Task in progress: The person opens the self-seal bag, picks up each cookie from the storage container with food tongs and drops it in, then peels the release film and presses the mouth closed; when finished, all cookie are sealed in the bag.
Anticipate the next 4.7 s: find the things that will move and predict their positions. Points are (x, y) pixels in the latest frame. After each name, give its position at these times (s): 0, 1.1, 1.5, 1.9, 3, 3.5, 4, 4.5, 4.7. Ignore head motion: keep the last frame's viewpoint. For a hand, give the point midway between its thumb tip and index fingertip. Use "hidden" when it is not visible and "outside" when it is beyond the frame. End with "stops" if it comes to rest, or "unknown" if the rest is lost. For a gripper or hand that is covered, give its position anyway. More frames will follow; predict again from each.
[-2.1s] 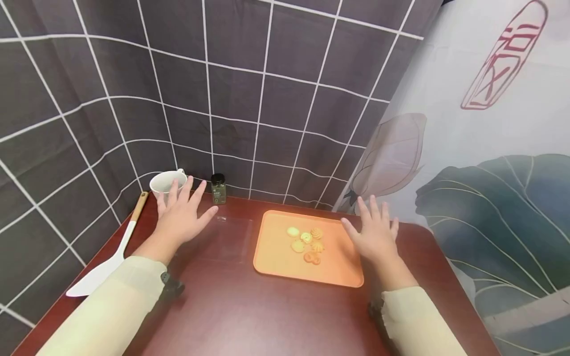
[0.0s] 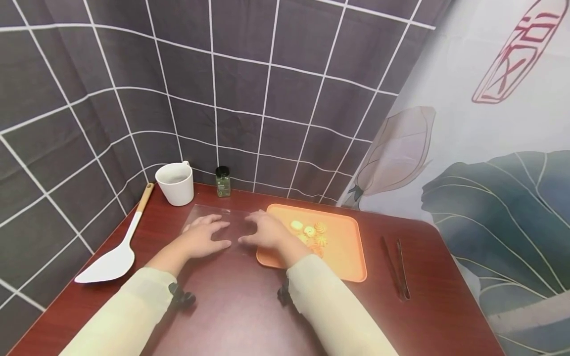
left hand: (232, 232) (237, 231) (237, 230) (236, 227) (235, 221) stops
right hand: (245, 229) (247, 235) (247, 236) (246, 236) (256, 225) (313, 237) (373, 249) (410, 260) (411, 265)

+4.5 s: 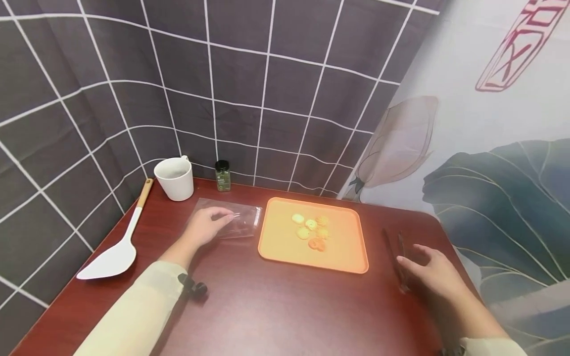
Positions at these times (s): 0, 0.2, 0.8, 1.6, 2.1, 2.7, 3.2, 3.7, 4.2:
metal food tongs: (396, 257) (396, 257) (396, 256) (389, 235) (363, 225) (342, 222) stops
right hand: (412, 252) (413, 257) (403, 258) (402, 247) (373, 233) (352, 228) stops

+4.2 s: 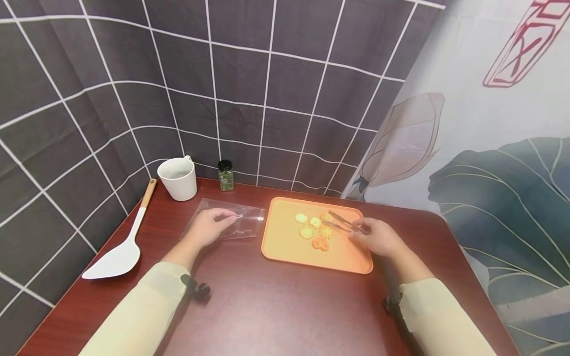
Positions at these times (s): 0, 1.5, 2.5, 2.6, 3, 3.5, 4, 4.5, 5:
metal food tongs: (346, 223) (309, 221) (268, 220) (264, 220) (256, 224) (248, 227) (263, 225) (301, 227) (339, 235)
round golden-orange cookie: (327, 218) (290, 215) (247, 217) (243, 218) (235, 222) (231, 227) stops
right hand: (356, 230) (320, 227) (277, 225) (273, 226) (264, 229) (258, 232) (270, 228) (311, 235) (350, 242)

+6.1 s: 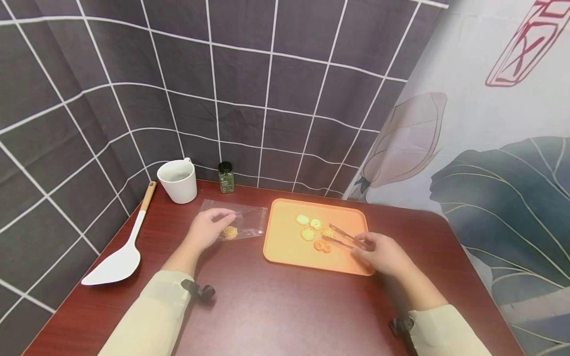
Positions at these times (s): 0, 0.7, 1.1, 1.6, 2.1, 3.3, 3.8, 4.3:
metal food tongs: (347, 238) (348, 238) (346, 234) (316, 228) (290, 223) (254, 220) (249, 223) (260, 221)
yellow swirl cookie: (329, 233) (329, 231) (326, 227) (298, 222) (269, 220) (237, 219) (233, 221) (233, 224)
right hand: (357, 247) (357, 247) (357, 242) (328, 234) (300, 228) (262, 226) (258, 226) (270, 226)

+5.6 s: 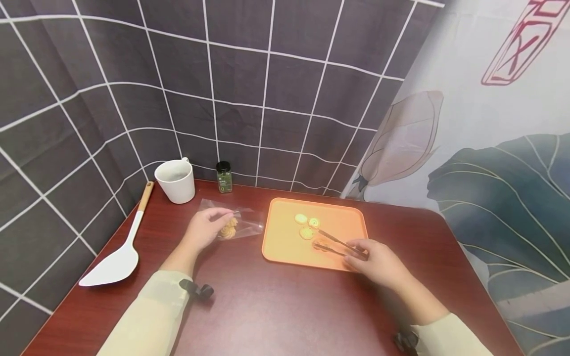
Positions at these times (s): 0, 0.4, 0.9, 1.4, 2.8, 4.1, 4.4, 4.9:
metal food tongs: (339, 246) (342, 248) (342, 248) (340, 247) (281, 224) (253, 219) stops
orange pretzel-shaped cookie: (321, 244) (321, 244) (320, 243) (318, 242) (260, 222) (237, 216) (235, 216) (231, 223)
right hand: (349, 252) (352, 254) (352, 257) (352, 255) (292, 229) (263, 225) stops

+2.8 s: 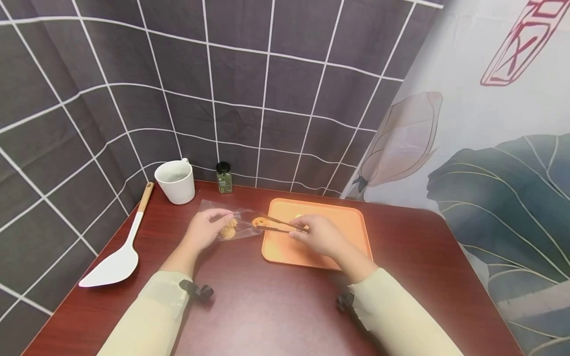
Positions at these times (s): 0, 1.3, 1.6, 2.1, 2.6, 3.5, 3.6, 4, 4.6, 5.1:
metal food tongs: (281, 224) (253, 220) (252, 219) (251, 219) (266, 221) (326, 233) (326, 235) (324, 238) (322, 238) (317, 235)
orange pretzel-shaped cookie: (260, 222) (236, 217) (235, 217) (230, 224) hidden hidden hidden hidden hidden hidden
right hand: (292, 230) (262, 225) (261, 223) (260, 222) (278, 226) (336, 239) (336, 241) (336, 244) (336, 246) (327, 243)

